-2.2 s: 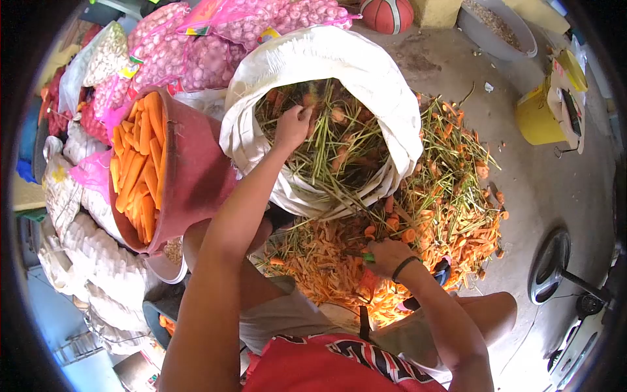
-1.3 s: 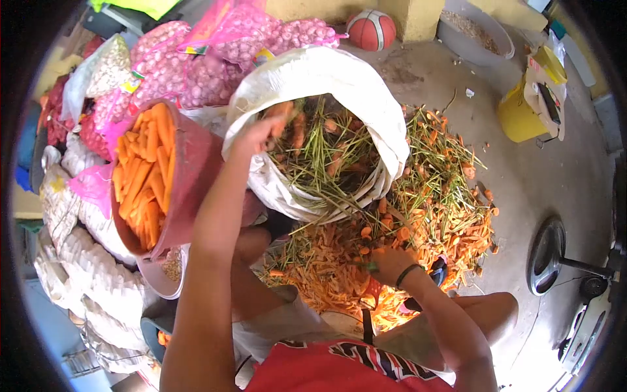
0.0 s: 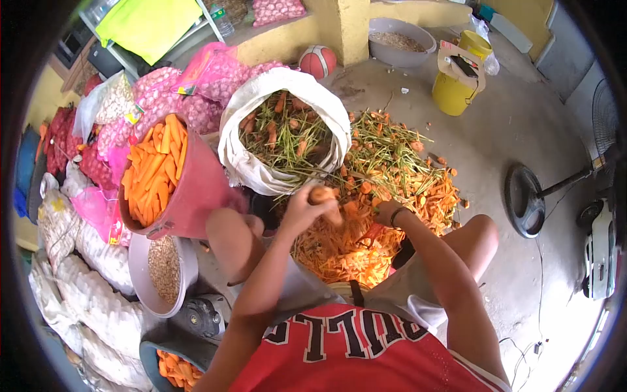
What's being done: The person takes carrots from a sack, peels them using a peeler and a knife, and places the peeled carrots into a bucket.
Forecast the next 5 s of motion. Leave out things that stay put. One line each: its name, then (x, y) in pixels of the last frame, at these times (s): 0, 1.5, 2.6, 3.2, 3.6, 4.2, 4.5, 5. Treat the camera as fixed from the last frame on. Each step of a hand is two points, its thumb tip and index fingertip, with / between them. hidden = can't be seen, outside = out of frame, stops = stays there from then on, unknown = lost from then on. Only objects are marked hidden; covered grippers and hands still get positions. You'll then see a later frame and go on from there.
large carrot: (326, 204) (324, 209) (321, 218) (314, 209) (313, 211) (317, 219) stops
orange peeler: (371, 232) (327, 221) (354, 171) (328, 222) (329, 216) (351, 170) (343, 185) (349, 173)
green-handled knife: (373, 213) (346, 193) (381, 154) (344, 196) (344, 194) (381, 154) (366, 165) (378, 157)
left hand: (334, 203)/(324, 189) (319, 198)/(330, 190) (318, 201)/(329, 199) (313, 191)/(327, 188) (312, 193)/(325, 189) (315, 202)/(329, 200) stops
right hand: (377, 221)/(385, 216) (334, 214)/(341, 188) (359, 169)/(372, 149) (336, 206)/(342, 180) (332, 212)/(338, 184) (357, 171)/(369, 151) (347, 183)/(357, 160) (354, 173)/(367, 151)

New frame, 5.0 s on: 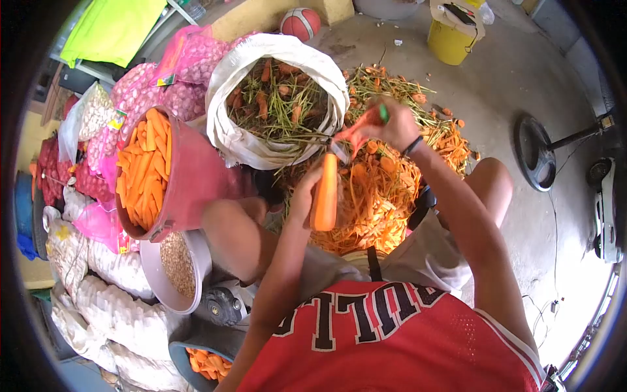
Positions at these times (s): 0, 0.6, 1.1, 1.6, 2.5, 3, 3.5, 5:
large carrot: (325, 193) (321, 194) (321, 195) (321, 190) (322, 189) (333, 179) (331, 188) (334, 164)
orange peeler: (353, 134) (342, 168) (352, 134) (333, 204) (359, 183) (349, 198) (381, 207) hidden
green-handled knife: (383, 114) (359, 143) (383, 111) (350, 171) (366, 163) (351, 176) hidden (351, 139)
left hand: (321, 169)/(336, 160) (315, 168)/(331, 165) (317, 168)/(335, 163) (318, 160)/(330, 154) (324, 181)/(328, 168) (343, 178)/(342, 167) (334, 177)/(336, 165) (322, 144)/(334, 136)
right hand: (359, 134)/(370, 108) (344, 172)/(345, 136) (357, 141)/(366, 116) (338, 188)/(341, 161) (364, 165)/(362, 155) (355, 183)/(356, 168) (381, 191)/(387, 183) (346, 185)/(363, 140)

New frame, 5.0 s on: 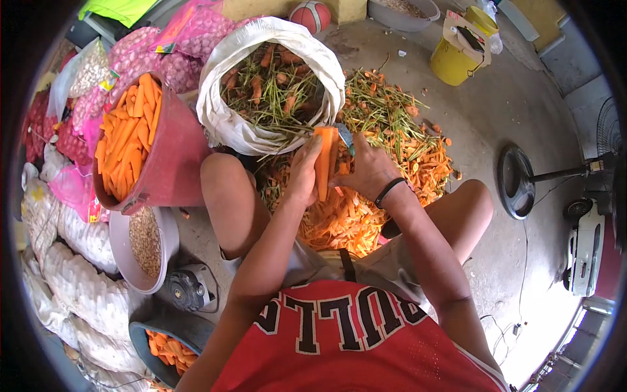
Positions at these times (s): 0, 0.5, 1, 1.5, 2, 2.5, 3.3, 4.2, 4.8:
large carrot: (324, 160) (322, 162) (316, 159) (301, 156) (309, 186) (308, 176) (321, 162) (308, 160) (203, 142)
green-handled knife: (346, 138) (339, 158) (331, 176) (323, 182) (346, 148) (330, 151) (336, 182) (347, 195) (375, 117)
left hand: (316, 137)/(329, 132) (313, 134)/(332, 137) (304, 134)/(321, 134) (282, 137)/(300, 136) (305, 163)/(324, 163) (304, 159)/(317, 152) (318, 141)/(330, 143) (295, 137)/(320, 131) (183, 130)/(192, 123)
right hand: (333, 183)/(357, 141) (328, 201)/(347, 157) (320, 201)/(339, 176) (319, 194)/(331, 190) (331, 164)/(347, 146) (314, 198)/(338, 146) (318, 203)/(339, 182) (335, 202)/(335, 190) (364, 123)/(363, 112)

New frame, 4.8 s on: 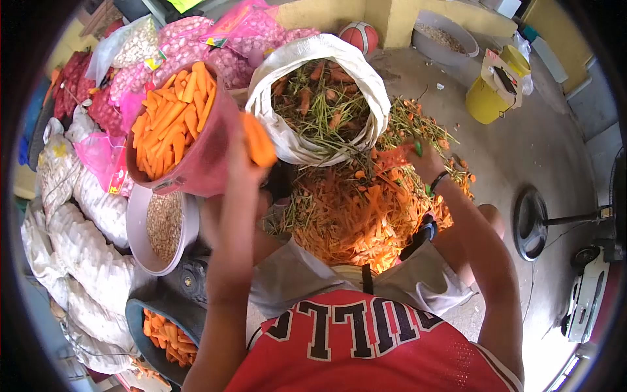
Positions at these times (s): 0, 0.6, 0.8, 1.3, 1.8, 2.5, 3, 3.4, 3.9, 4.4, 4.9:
short carrot: hidden hidden hidden hidden hidden (375, 174) (376, 168) (383, 174) (375, 184) (370, 189) (370, 184)
orange peeler: (392, 158) (396, 205) (394, 191) (384, 189) (391, 201) (407, 201) (389, 194) (382, 199) (382, 191) (405, 160) (390, 178)
green-handled knife: (417, 147) (404, 178) (393, 170) (379, 169) (386, 178) (413, 181) (403, 178) (393, 180) (409, 175) (432, 155) (422, 168)
left hand: (240, 125)/(249, 120) (307, 118)/(310, 121) (305, 116)/(296, 110) (290, 114)/(287, 117) (297, 124)/(290, 120) (389, 170)/(377, 175) (387, 168)/(385, 162) (392, 179)/(387, 174) (377, 166)/(385, 168) (373, 170)/(386, 174) (374, 163)/(383, 165)
right hand: (407, 151)/(406, 141) (401, 187)/(401, 176) (396, 179)/(396, 168) (383, 175)/(383, 166) (393, 183)/(393, 178) (412, 183)/(409, 178) (402, 181)/(402, 169) (391, 193)/(398, 188) (391, 182)/(406, 158) (407, 160)/(426, 143) (397, 175)/(416, 154)

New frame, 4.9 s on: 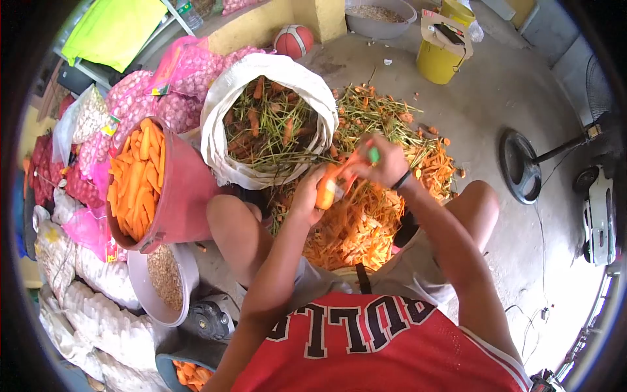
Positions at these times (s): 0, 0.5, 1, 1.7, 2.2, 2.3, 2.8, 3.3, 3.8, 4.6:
short carrot: (326, 188) (328, 195) (325, 189) (323, 189) (326, 192) (327, 192) (324, 190) (324, 192) (328, 194) (331, 171)
orange peeler: (344, 176) (348, 174) (355, 155) (351, 160) (346, 178) (357, 148) (333, 197) (352, 157) (362, 161) (341, 190)
green-handled knife: (373, 155) (370, 157) (383, 142) (376, 144) (367, 155) (386, 132) (356, 175) (378, 140) (376, 145) (350, 168)
right hand: (349, 171)/(363, 142) (351, 172)/(361, 144) (356, 155)/(374, 130) (350, 157)/(370, 133) (346, 172)/(362, 141) (356, 145)/(379, 125) (339, 185)/(354, 151) (350, 159)/(369, 135) (369, 147)/(374, 137) (349, 176)/(350, 164)

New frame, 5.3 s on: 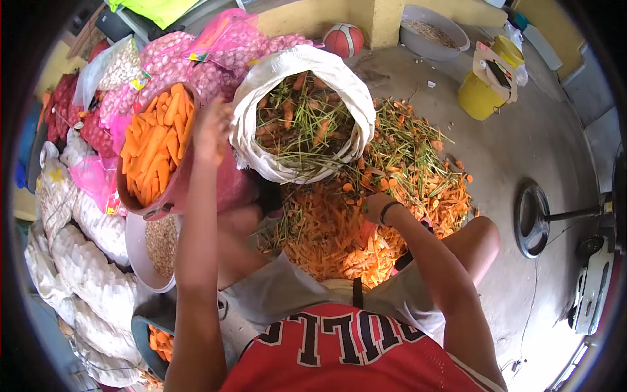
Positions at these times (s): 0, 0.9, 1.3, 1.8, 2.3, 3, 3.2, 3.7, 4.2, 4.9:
dark blue tub of carrot pieces: (159, 340) (181, 355) (179, 354) (173, 354) (174, 352) (171, 346) stops
left hand: (214, 104)/(222, 101) (207, 357)/(191, 366) (211, 351)/(199, 358) unknown
right hand: (365, 215)/(374, 213) (362, 218)/(370, 208) (367, 218)/(376, 206) (364, 216)/(367, 203) (369, 220)/(372, 205) (369, 220)/(373, 207) (372, 221)/(380, 215) (362, 214)/(370, 203) (370, 210)/(374, 202) (370, 206)/(374, 198)

